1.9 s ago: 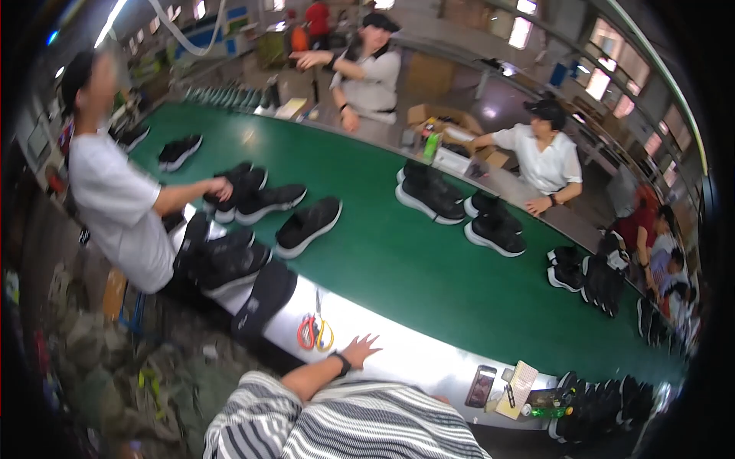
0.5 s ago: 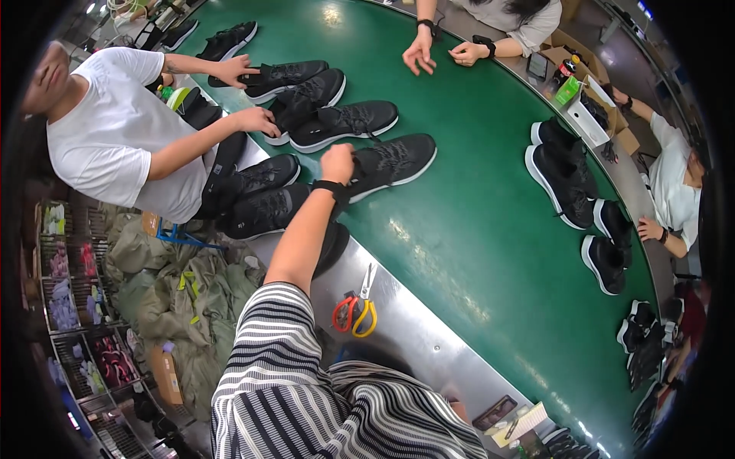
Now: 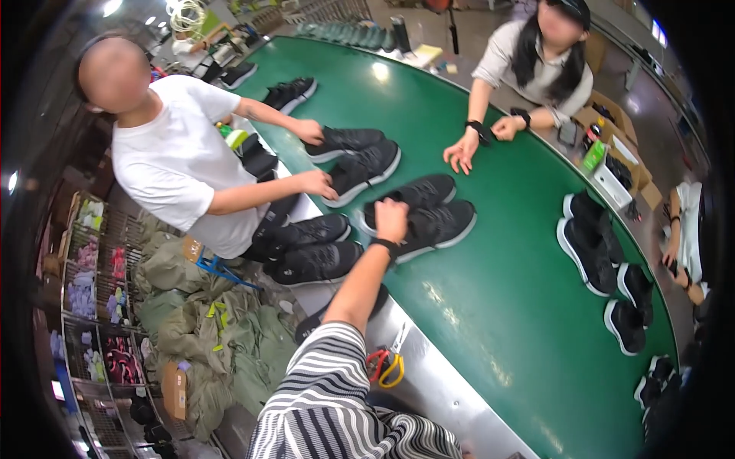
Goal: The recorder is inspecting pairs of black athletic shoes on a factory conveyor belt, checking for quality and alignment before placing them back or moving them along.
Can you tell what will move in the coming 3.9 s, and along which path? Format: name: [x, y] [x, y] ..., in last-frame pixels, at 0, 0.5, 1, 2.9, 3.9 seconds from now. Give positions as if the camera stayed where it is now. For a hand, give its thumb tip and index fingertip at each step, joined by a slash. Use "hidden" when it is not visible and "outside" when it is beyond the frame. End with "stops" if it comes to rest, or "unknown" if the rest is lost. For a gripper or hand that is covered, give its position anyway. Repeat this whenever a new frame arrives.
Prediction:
black sneaker with white sole: [432, 231] [490, 334] [485, 357] [530, 365] [485, 390]
black sneaker with white sole: [413, 196] [494, 293] [504, 325] [545, 309] [463, 357]
left hand: [404, 216]/[402, 215] [478, 306]/[479, 301] [455, 322]/[462, 315] [505, 325]/[504, 316] [440, 388]/[440, 348]
right hand: [460, 431]/[458, 434] [470, 415]/[468, 421] [450, 453]/outside [444, 453]/[445, 458] [473, 412]/[496, 404]

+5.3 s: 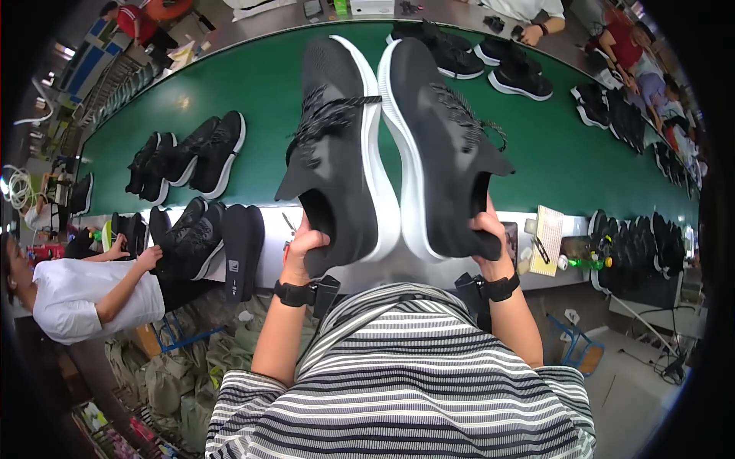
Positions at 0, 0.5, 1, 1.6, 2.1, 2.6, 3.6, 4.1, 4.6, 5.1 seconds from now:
black sneaker with white sole: [440, 155] [437, 161] [455, 142] [461, 155] [417, 203] [425, 208] [445, 183] [430, 181] [441, 189] [435, 201]
black sneaker with white sole: [341, 155] [346, 164] [345, 151] [346, 164] [378, 205] [362, 212] [351, 187] [367, 184] [366, 192] [361, 198]
left hand: [323, 239]/[327, 195] [327, 229]/[353, 203] [332, 243]/[296, 192] [357, 242]/[293, 203] [375, 243]/[364, 210] [347, 209]/[342, 198] [320, 191]/[348, 187] [335, 193]/[363, 187] [327, 169]/[356, 165] [321, 170]/[349, 166]
right hand: [471, 225]/[458, 174] [448, 213]/[436, 174] [476, 224]/[479, 169] [456, 242]/[500, 185] [423, 241]/[432, 204] [434, 208]/[444, 195] [447, 183]/[430, 179] [456, 180]/[430, 177] [473, 171]/[451, 163] [474, 164]/[442, 159]

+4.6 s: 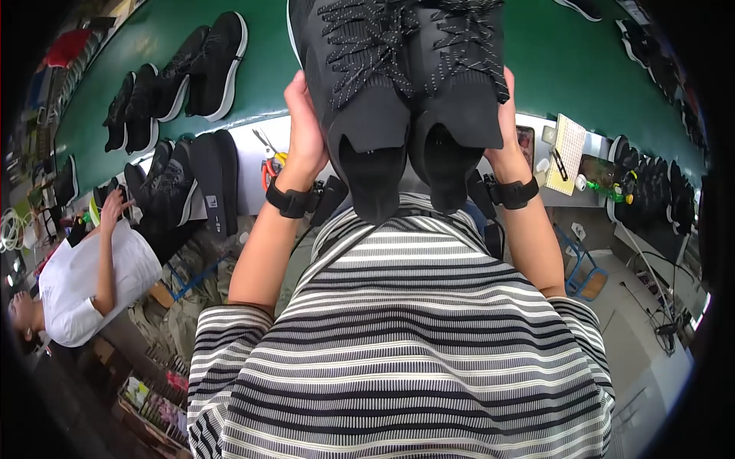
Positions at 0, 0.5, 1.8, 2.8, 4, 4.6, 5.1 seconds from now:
black sneaker with white sole: [455, 86] [450, 102] [446, 96] hidden hidden [435, 110] [435, 110]
black sneaker with white sole: [354, 92] [348, 101] [370, 95] [407, 102] [375, 98] [353, 95] [329, 88]
left hand: [296, 70]/[337, 59] [287, 73]/[326, 61] [339, 101]/[365, 96] [396, 137]/[387, 95] [351, 104]/[382, 84] [360, 95]/[334, 63] [349, 101]/[316, 80]
right hand: [499, 68]/[466, 54] [502, 59]/[456, 48] [477, 104]/[450, 97] [464, 147]/[457, 139] [489, 212]/[497, 134] [524, 164]/[543, 113] [442, 152]/[441, 126]

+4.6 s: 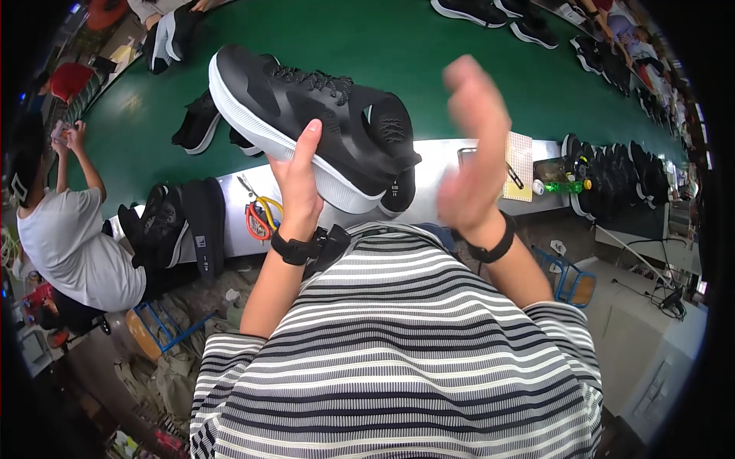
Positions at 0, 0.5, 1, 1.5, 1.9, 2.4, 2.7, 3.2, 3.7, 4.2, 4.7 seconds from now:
black sneaker with white sole: [310, 126] [293, 127] [295, 164] [302, 161] [297, 160] [296, 156] [275, 164] [276, 184] [271, 187] [283, 177] [287, 182]
small beige cleaning eraser: hidden [496, 192] [496, 192] [495, 193] [499, 196] [368, 199] [321, 227] [356, 220] [342, 215] [328, 211] [347, 203]
left hand: [315, 123]/[296, 103] [309, 135]/[284, 122] [262, 166]/[279, 155] [278, 168]/[289, 157] [292, 172]/[302, 164] [314, 181]/[264, 150] [295, 194]/[248, 169] [270, 199]/[276, 178] [271, 207]/[277, 188] [292, 199]/[287, 187] [285, 197]/[288, 181]
right hand: [440, 139]/[446, 97] [394, 172]/[393, 153] [499, 167]/[505, 165] [487, 191]/[505, 194] [494, 194]/[501, 198] [391, 194]/[400, 187] [346, 229]/[354, 214] [364, 236]/[368, 222] [400, 222]/[409, 215] [348, 220]/[347, 204] [387, 226]/[391, 217]

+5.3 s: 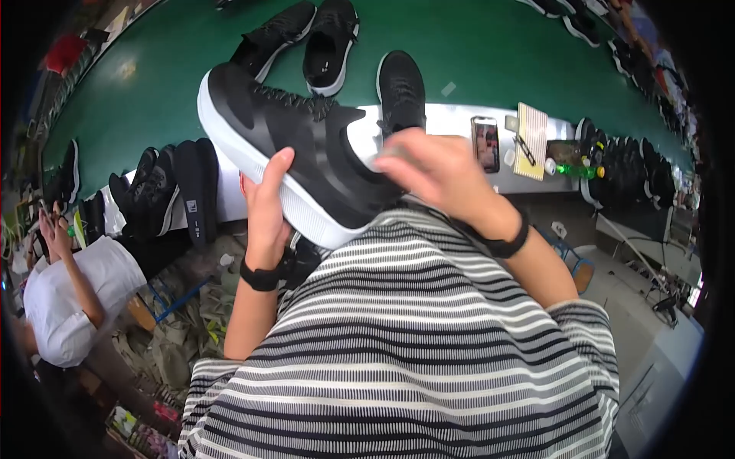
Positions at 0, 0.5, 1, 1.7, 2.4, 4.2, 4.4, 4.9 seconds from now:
black sneaker with white sole: [401, 98] [401, 98] [410, 102] [473, 10] outside stops
black sneaker with white sole: [296, 149] [339, 111] [367, 102] outside outside stops
black sneaker with white sole: [331, 46] [331, 46] [331, 46] [331, 46] [331, 11] [322, 122] [331, 119] [329, 124]
black sneaker with white sole: [273, 40] [273, 40] [273, 40] [273, 40] [306, 47] [322, 132] stops
small beige cleaning eraser: [385, 157] [443, 157] [444, 159] stops
left hand: [283, 153]/[285, 138] [313, 115]/[329, 112] [340, 104]/[365, 109] [249, 69]/[250, 66] [302, 83]/[289, 71] [334, 173]/[304, 143] stops
right hand: [392, 175]/[397, 165] [440, 161]/[448, 154] [421, 147]/[409, 132] [475, 9]/[472, 2] [362, 66]/[385, 55] [401, 161]/[399, 142] [406, 158]/[402, 138] unknown

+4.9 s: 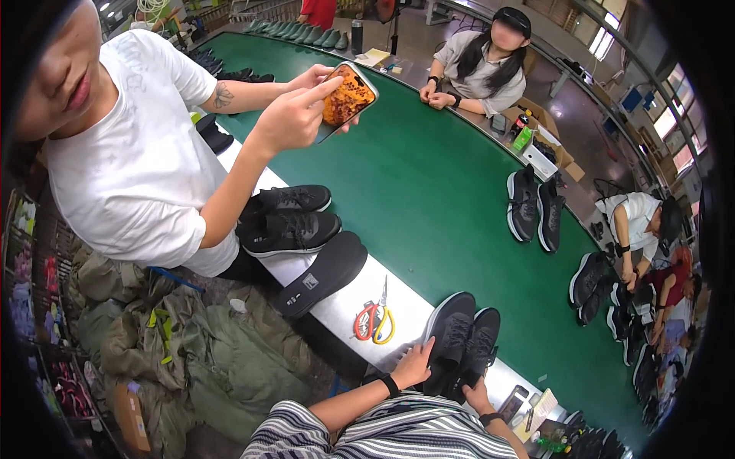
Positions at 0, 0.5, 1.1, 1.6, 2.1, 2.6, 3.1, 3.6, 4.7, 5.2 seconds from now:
black sneaker with white sole: [475, 351] [472, 352] [472, 352] [474, 354] [476, 357] [538, 363] [544, 364] [540, 362] [481, 343] [460, 312]
black sneaker with white sole: [446, 340] [443, 340] [442, 339] [444, 340] [450, 343] [505, 341] [509, 343] [504, 339] [476, 315] [477, 276]
left hand: [427, 371]/[431, 337] [422, 368]/[427, 335] [421, 367]/[415, 330] [423, 368]/[424, 334] [425, 363]/[428, 329] [473, 350]/[483, 307] [483, 348]/[479, 306] [477, 344]/[475, 311] [449, 355]/[445, 335] [433, 293]/[439, 287]

